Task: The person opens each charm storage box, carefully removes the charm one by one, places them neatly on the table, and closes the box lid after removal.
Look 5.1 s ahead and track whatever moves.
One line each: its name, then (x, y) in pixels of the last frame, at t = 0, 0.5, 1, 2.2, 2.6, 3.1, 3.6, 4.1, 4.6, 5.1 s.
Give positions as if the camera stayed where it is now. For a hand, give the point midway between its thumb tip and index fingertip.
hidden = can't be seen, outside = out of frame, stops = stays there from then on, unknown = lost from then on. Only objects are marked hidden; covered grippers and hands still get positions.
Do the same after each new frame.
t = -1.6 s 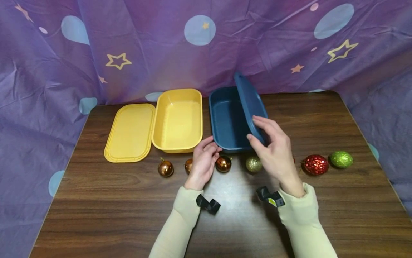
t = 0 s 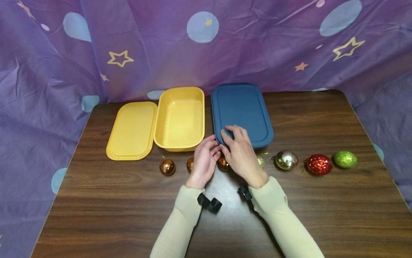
left hand: (221, 137) (221, 138) (222, 138) (222, 137) (223, 138) (214, 134) (146, 130) (112, 151) (115, 154) (120, 161)
right hand: (227, 138) (225, 140) (225, 140) (226, 138) (227, 138) (222, 133) (207, 128) (203, 132) (207, 132) (207, 131)

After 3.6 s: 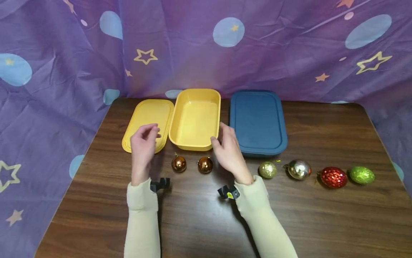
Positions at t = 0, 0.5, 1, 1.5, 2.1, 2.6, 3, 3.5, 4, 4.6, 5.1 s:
yellow plastic lid: (149, 125) (149, 125) (148, 126) (149, 127) (147, 124) (147, 122) (146, 118) (146, 116) (146, 115) (149, 110) (155, 106)
left hand: (164, 127) (129, 144) (131, 147) (135, 153) (134, 138) (135, 134) (136, 133) (136, 130) (136, 128) (140, 126) (149, 124)
right hand: (222, 129) (218, 133) (221, 133) (221, 133) (221, 133) (221, 134) (221, 134) (220, 134) (220, 135) stops

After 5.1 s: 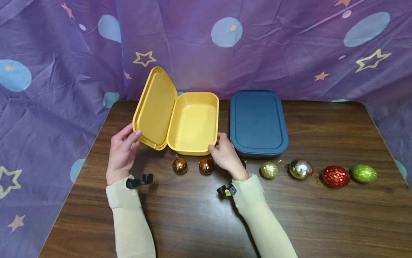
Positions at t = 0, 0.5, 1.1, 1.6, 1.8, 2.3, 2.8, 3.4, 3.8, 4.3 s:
yellow plastic lid: (155, 108) (166, 106) (181, 107) (188, 111) (189, 112) (190, 116) (193, 118) stops
left hand: (149, 126) (164, 126) (186, 127) (202, 132) (204, 134) (211, 137) (216, 140) (218, 143) stops

